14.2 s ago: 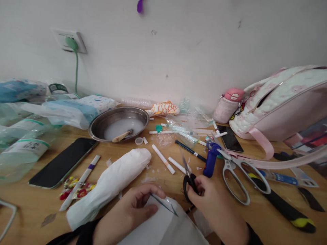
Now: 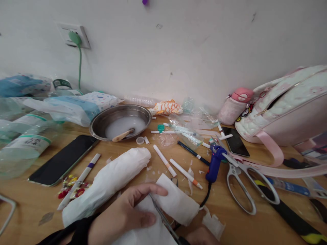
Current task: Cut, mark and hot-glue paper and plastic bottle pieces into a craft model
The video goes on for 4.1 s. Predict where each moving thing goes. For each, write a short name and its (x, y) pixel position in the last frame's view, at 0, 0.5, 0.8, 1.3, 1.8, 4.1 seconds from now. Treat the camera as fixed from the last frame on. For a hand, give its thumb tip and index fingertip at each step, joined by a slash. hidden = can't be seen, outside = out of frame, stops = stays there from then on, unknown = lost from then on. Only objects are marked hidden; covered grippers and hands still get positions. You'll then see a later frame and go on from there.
small black-handled scissors: hidden hidden hidden (233, 200) (237, 195) (190, 164)
white tissue sheet: (146, 231) (144, 231) (146, 226) (145, 230) outside hidden
white rectangular tissue piece: (176, 199) (177, 198) (172, 181) (180, 215) (212, 232) (180, 120)
left hand: (161, 219)/(164, 195) (159, 218)/(163, 192) (156, 205)/(159, 178) (156, 242)/(166, 206) (160, 235)/(169, 228) unknown

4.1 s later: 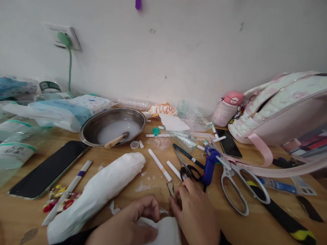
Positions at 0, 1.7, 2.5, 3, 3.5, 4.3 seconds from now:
white tissue sheet: hidden outside (159, 234) (157, 235) (156, 233) (158, 240)
clear plastic piece with dark marker lines: hidden hidden (163, 215) (163, 217) (159, 217) (158, 223)
right hand: (176, 199)/(175, 199) outside/(165, 236) (168, 219)/(178, 221) (170, 219)/(174, 220) (173, 215)/(176, 213) (168, 224)/(165, 216)

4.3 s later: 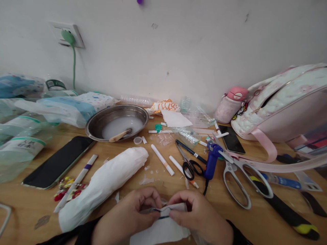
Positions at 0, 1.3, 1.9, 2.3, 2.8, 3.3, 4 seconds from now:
white tissue sheet: (161, 228) (163, 228) (163, 220) (164, 218) (166, 217) (157, 222) (164, 219)
clear plastic piece with dark marker lines: (161, 213) (163, 211) (168, 206) (167, 204) (169, 205) (164, 210) hidden
left hand: (160, 216)/(159, 208) (161, 213)/(164, 211) (161, 203)/(159, 203) (162, 202)/(159, 203) (160, 201)/(159, 201) (159, 191)/(162, 203) (162, 224)/(157, 215)
right hand: (171, 214)/(168, 207) (168, 211)/(168, 208) (184, 199)/(190, 212) (210, 163)/(217, 167) (199, 181)/(210, 199) (174, 213)/(170, 216) (169, 226)/(164, 213)

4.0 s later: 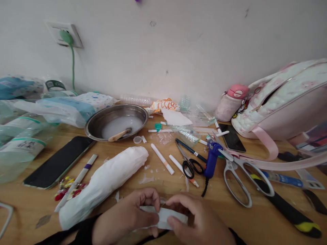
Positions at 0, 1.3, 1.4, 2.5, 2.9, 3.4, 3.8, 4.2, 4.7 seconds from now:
white tissue sheet: (163, 218) (155, 209) (163, 207) (162, 212) (158, 221) (160, 218) (158, 230) (155, 223) (158, 216)
left hand: (162, 223)/(157, 214) (162, 201)/(157, 205) (163, 209)/(159, 206) (165, 217)/(165, 215) (167, 214)/(166, 228) (167, 217)/(162, 231) (162, 233)/(163, 243) (168, 220)/(164, 233) unknown
right hand: (169, 225)/(164, 212) (176, 208)/(166, 210) (176, 208)/(167, 210) (168, 205)/(166, 206) (174, 200)/(166, 200) (161, 209)/(166, 212) (159, 211)/(166, 207) (161, 215)/(163, 224) (172, 209)/(171, 216)

